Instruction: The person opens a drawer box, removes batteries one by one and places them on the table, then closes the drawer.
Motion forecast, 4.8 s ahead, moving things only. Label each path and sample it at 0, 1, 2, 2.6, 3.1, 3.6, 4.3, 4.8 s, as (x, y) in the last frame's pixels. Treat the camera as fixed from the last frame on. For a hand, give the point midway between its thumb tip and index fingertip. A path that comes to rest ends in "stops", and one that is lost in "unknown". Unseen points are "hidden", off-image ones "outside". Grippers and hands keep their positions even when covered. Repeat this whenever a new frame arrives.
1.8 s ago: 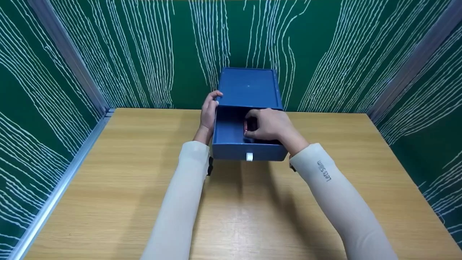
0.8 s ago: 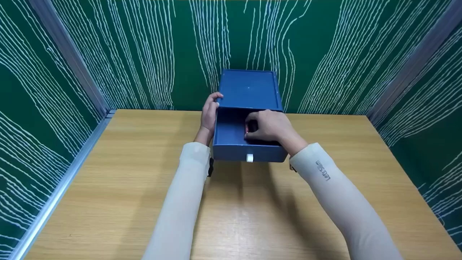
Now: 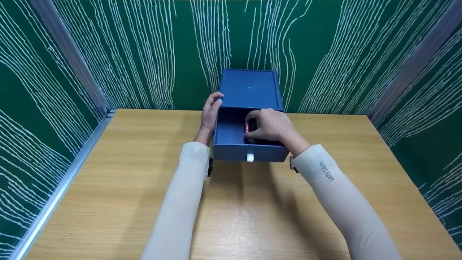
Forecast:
red battery: (247, 127) (248, 123) (265, 111) (273, 109) (281, 110) (286, 113) (291, 118) (291, 124)
right hand: (255, 127) (255, 123) (273, 112) (281, 109) (288, 111) (293, 114) (299, 119) (298, 124)

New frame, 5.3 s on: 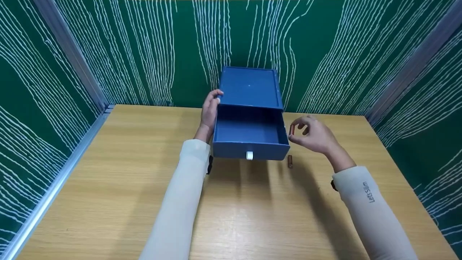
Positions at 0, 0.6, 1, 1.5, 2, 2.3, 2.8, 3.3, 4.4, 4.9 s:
red battery: (292, 130) (297, 140) (297, 142) (297, 144) (297, 148) (297, 151) (296, 153) (297, 154) (297, 160) (296, 161)
right hand: (299, 130) (305, 140) (304, 142) (303, 145) (304, 149) (304, 151) (304, 153) (304, 155) (305, 159) (304, 161)

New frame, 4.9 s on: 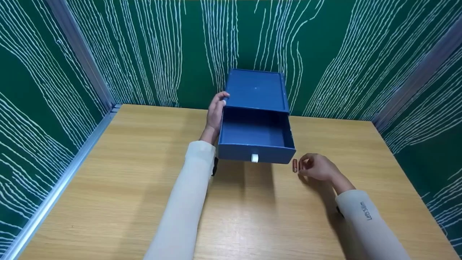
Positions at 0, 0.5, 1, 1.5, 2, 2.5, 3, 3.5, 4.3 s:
right hand: (309, 165) (308, 165) (309, 165) (310, 158) (311, 155) (309, 160) (300, 170) (286, 179) (273, 179)

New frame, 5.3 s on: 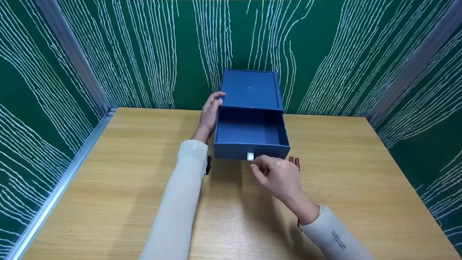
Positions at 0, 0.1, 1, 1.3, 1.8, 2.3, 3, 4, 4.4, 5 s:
blue drawer with white knob: (250, 142) (250, 142) (249, 139) (250, 137) (250, 133) (249, 128) (249, 123) (249, 117) stops
right hand: (263, 164) (262, 164) (259, 158) (260, 156) (260, 150) (259, 144) (258, 133) (258, 125) stops

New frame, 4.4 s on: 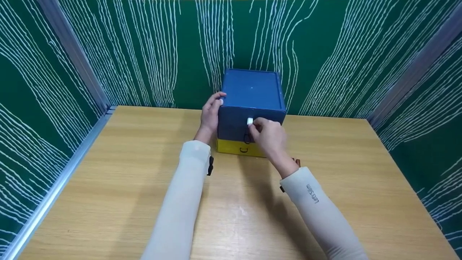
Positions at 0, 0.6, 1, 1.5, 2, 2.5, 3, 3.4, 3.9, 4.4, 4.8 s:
right hand: (260, 124) (259, 124) (258, 137) (255, 142) (254, 142) (255, 142) (255, 145) (255, 149) (255, 155) (255, 159) (256, 162)

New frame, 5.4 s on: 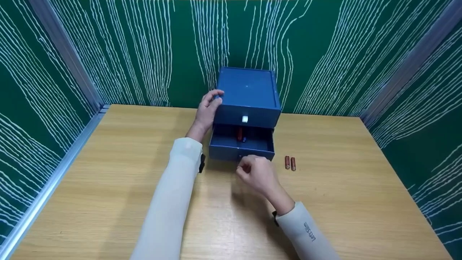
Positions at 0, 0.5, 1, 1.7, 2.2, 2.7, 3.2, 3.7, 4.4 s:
right hand: (250, 167) (251, 170) (251, 173) (252, 176) stops

